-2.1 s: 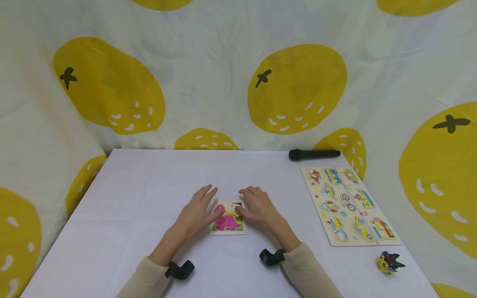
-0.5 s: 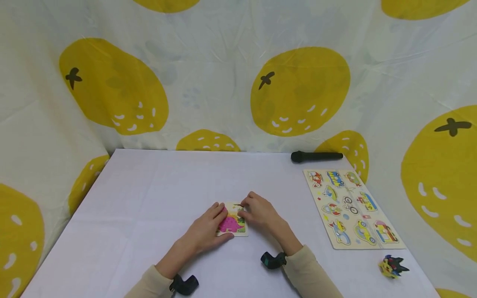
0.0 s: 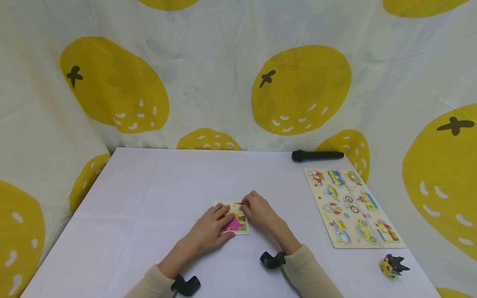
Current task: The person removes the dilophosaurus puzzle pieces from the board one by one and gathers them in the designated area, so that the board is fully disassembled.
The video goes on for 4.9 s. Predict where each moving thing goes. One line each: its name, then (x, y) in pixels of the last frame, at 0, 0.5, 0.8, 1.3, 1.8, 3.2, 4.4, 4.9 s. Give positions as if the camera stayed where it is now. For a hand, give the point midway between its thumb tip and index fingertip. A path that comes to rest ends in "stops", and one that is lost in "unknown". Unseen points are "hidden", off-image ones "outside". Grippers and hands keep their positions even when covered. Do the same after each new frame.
cream and dark green corner puzzle piece: (239, 205) (240, 206) (239, 206) (239, 205) (245, 196) (257, 173) stops
right hand: (246, 208) (246, 206) (246, 205) (246, 205) (252, 194) (266, 173) (260, 177) (251, 190)

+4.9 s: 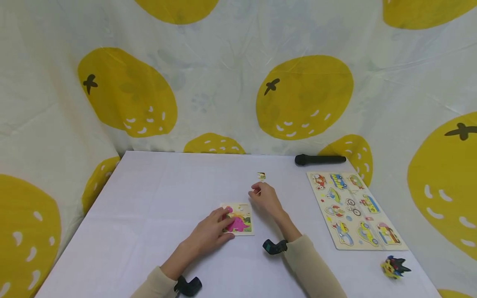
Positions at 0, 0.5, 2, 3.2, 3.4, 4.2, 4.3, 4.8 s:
cream puzzle piece with pink tab: (237, 208) (237, 208) (237, 207) (239, 198) (243, 191) (248, 179) stops
right hand: (255, 192) (247, 205) (244, 206) (249, 197) (252, 191) (257, 177) stops

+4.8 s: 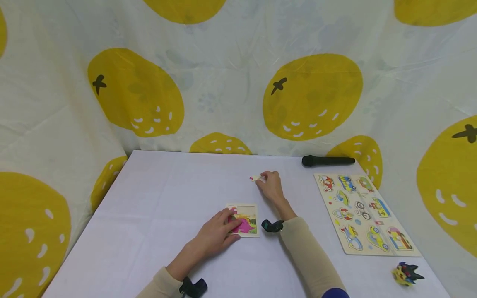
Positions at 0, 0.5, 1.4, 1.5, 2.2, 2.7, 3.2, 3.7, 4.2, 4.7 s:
right hand: (264, 180) (263, 178) (263, 177) (263, 177) (252, 190) (244, 201) (240, 212) stops

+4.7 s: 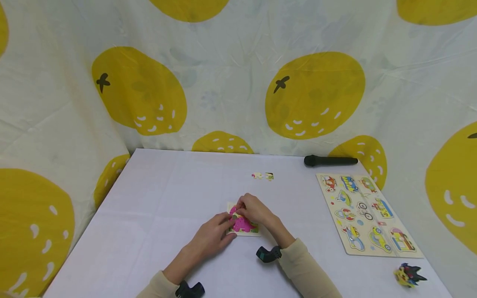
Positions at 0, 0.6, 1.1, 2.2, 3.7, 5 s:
pink dinosaur head puzzle piece: (233, 209) (233, 209) (234, 209) (235, 208) (245, 181) (246, 177)
right hand: (241, 212) (240, 213) (239, 209) (238, 209) (252, 180) (251, 179)

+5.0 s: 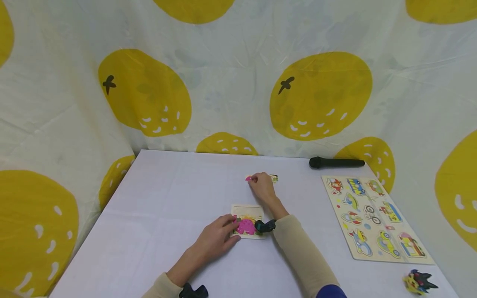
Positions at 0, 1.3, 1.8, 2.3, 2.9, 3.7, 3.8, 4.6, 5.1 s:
left hand: (245, 232) (244, 232) (244, 231) (244, 232) (245, 233) (260, 241) stops
right hand: (255, 181) (259, 182) (261, 191) (262, 203) (263, 220) (263, 221) (263, 221) (264, 219) (263, 217)

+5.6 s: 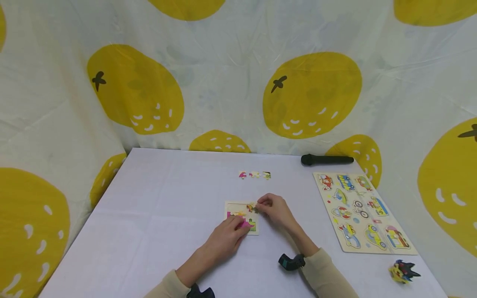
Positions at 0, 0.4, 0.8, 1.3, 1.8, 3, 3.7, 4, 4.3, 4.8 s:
yellow and green puzzle piece: (251, 207) (257, 199) (262, 191) (266, 186) (266, 185) hidden (267, 184) stops
left hand: (253, 234) (253, 234) (253, 234) (252, 235) (252, 234) (244, 234) stops
right hand: (262, 206) (267, 197) (272, 189) (276, 182) (273, 185) (264, 188) (248, 211) stops

